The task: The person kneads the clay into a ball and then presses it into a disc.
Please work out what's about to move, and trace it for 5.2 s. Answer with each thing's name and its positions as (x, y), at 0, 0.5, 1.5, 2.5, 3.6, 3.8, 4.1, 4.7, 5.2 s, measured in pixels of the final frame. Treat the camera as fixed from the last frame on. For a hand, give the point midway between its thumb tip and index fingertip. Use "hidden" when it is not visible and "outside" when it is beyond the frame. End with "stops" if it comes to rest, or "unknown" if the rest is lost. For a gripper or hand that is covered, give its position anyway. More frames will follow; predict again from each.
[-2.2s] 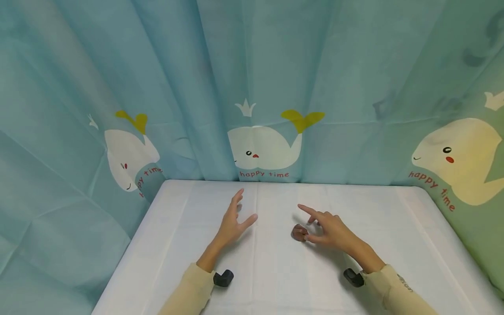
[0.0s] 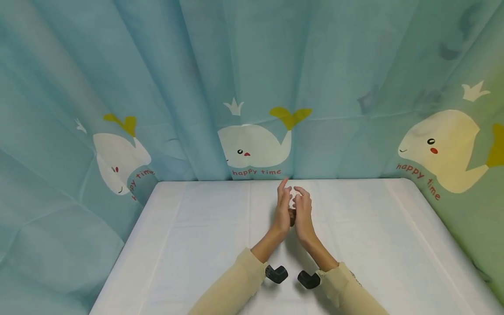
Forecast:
right hand: (295, 192) (308, 184) (307, 182) (301, 192) (306, 171) (308, 175) (294, 186) (301, 188) (302, 186)

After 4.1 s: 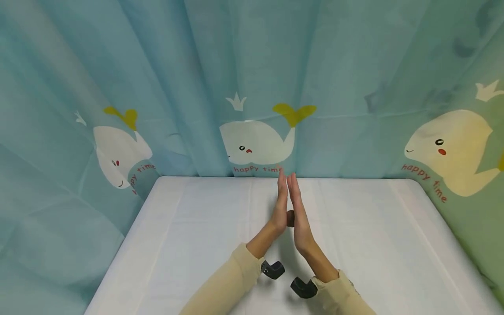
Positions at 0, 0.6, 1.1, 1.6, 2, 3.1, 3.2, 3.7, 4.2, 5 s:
left hand: (283, 175) (288, 172) (287, 176) (286, 182) (279, 173) (281, 172) (279, 168) (287, 175) (291, 183) (284, 180)
right hand: (296, 185) (303, 187) (305, 186) (307, 173) (295, 186) (304, 183) (299, 190) (309, 183) (313, 179) (311, 173)

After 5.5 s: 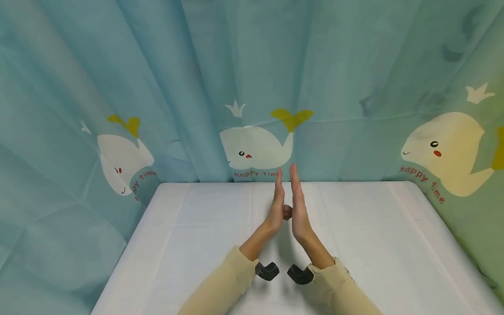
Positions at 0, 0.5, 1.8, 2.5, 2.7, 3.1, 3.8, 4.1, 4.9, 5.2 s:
brown clay lump: (287, 212) (286, 215) (289, 224) (296, 227) (304, 224) (296, 228) (295, 230) (299, 231) (289, 229) (295, 230)
left hand: (279, 175) (279, 174) (282, 179) (289, 187) (293, 190) (290, 184) (286, 189) (286, 191) (280, 184) (288, 191)
right hand: (298, 175) (296, 184) (298, 196) (303, 192) (315, 185) (304, 196) (302, 195) (306, 193) (295, 197) (300, 188)

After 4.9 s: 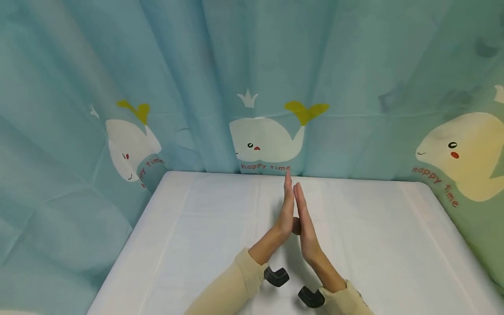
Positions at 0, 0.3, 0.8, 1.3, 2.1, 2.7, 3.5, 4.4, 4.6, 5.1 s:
brown clay lump: (297, 226) (304, 226) (301, 226) (298, 224) (297, 222) (296, 223) (296, 220) (303, 221) (294, 224) (307, 223)
left hand: (290, 179) (297, 187) (295, 186) (291, 178) (289, 179) (290, 176) (293, 177) (292, 188) (289, 179) (298, 186)
right hand: (305, 193) (310, 184) (315, 187) (308, 195) (305, 188) (305, 194) (305, 190) (316, 181) (306, 194) (318, 184)

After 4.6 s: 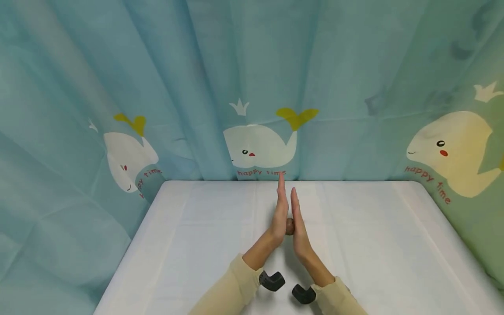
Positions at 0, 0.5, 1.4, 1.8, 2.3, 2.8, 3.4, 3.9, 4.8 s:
brown clay lump: (290, 227) (302, 225) (288, 223) (304, 220) (295, 220) (295, 228) (295, 229) (304, 229) (293, 227)
left hand: (282, 182) (291, 189) (281, 175) (290, 187) (284, 182) (286, 182) (289, 182) (295, 191) (285, 184)
right hand: (301, 197) (311, 186) (297, 195) (313, 178) (302, 187) (310, 200) (309, 200) (317, 191) (304, 193)

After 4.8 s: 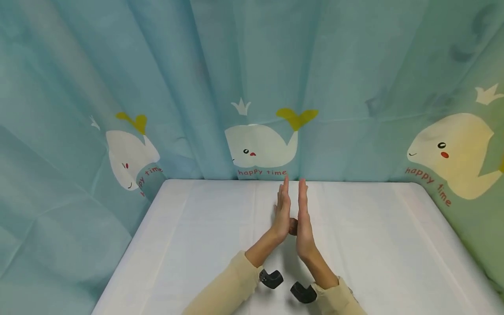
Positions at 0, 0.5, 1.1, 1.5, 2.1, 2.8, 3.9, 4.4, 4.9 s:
right hand: (304, 193) (302, 194) (302, 196) (312, 185) (312, 182) (310, 197) (310, 187) (311, 183) (304, 190)

